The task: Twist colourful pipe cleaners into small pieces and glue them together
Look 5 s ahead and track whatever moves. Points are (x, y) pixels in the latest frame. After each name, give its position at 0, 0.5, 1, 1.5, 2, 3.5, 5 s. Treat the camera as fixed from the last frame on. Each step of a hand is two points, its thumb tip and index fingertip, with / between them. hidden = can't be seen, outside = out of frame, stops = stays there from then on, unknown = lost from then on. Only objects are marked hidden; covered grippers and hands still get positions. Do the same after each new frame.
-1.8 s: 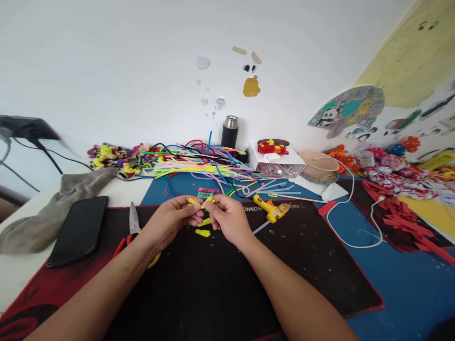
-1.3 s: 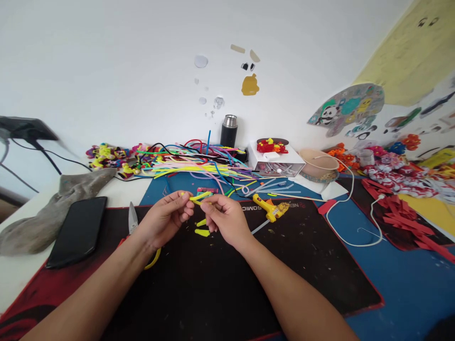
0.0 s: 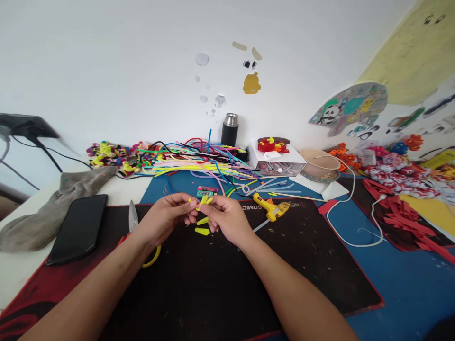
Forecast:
short folded yellow pipe cleaner: (203, 202) (203, 201) (201, 203) (205, 203) (208, 209) (195, 207) (201, 205)
left hand: (200, 204)/(197, 207) (203, 202)/(197, 206) (202, 207)/(200, 205) (206, 203)/(201, 205) (214, 214)/(213, 222) (192, 206)/(178, 217) (206, 206)/(198, 222)
right hand: (199, 204)/(203, 212) (203, 199)/(203, 207) (208, 195)/(208, 204) (211, 193)/(209, 199) (206, 197)/(211, 207) (196, 210)/(196, 211) (202, 203)/(205, 214)

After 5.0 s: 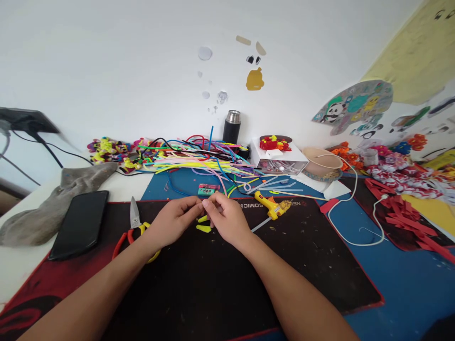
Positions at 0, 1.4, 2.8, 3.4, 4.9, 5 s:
left hand: (207, 204)/(199, 219) (210, 204)/(205, 217) (201, 196)/(199, 193) (203, 200)/(202, 198) (203, 200)/(195, 200) (204, 201)/(196, 201)
right hand: (203, 200)/(207, 211) (202, 198)/(205, 203) (205, 199)/(208, 203) (201, 203)/(206, 209) (195, 211)/(197, 208) (195, 210)/(197, 209)

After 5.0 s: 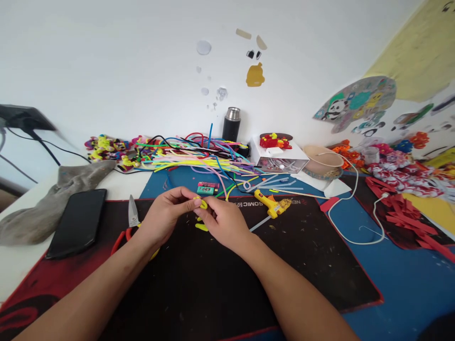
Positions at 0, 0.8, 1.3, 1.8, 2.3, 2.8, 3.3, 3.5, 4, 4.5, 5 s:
right hand: (195, 209)/(197, 208) (198, 208)/(200, 217) (195, 205)/(196, 221) (196, 204)/(196, 222) (197, 207)/(196, 221) (197, 202)/(197, 220) (202, 198)/(205, 216) (200, 200)/(203, 218) (196, 203)/(197, 221) (202, 197)/(200, 216) (202, 196)/(205, 216)

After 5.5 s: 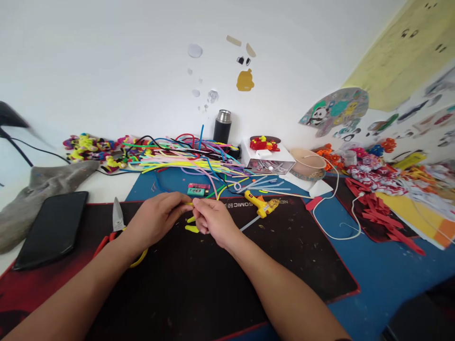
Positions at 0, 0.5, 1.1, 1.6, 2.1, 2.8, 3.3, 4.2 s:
left hand: (191, 205)/(190, 208) (192, 207)/(187, 218) (195, 208)/(186, 223) (198, 207)/(188, 221) (196, 200)/(186, 216) stops

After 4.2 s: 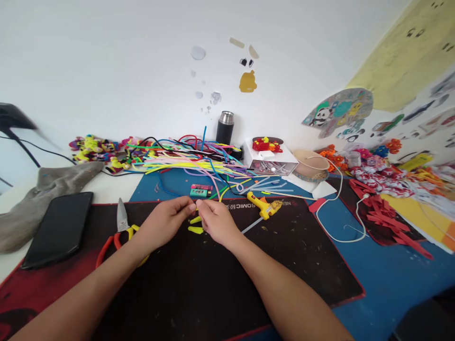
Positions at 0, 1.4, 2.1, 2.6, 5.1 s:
short folded yellow pipe cleaner: (196, 205) (196, 227) stops
left hand: (198, 205)/(190, 218) (200, 225)/(193, 223) (202, 224)/(196, 221) (179, 186)/(176, 183) (105, 120)/(94, 125)
right hand: (195, 199)/(201, 218) (203, 192)/(202, 211) (205, 192)/(204, 210) (226, 178)/(220, 194) (194, 205)/(191, 217)

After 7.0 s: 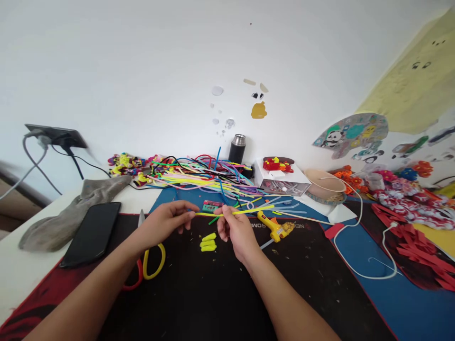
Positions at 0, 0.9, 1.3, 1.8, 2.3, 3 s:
long yellow pipe cleaner: (233, 213) (226, 215) stops
left hand: (198, 214)/(199, 214) (193, 180)/(196, 173) (206, 190)/(208, 190) (201, 187)/(206, 187) (206, 190)/(213, 188) (207, 185)/(213, 185)
right hand: (221, 202)/(215, 214) (227, 200)/(215, 213) (228, 200)/(214, 213) (224, 201)/(210, 216) (223, 202)/(209, 218) (220, 203)/(207, 220)

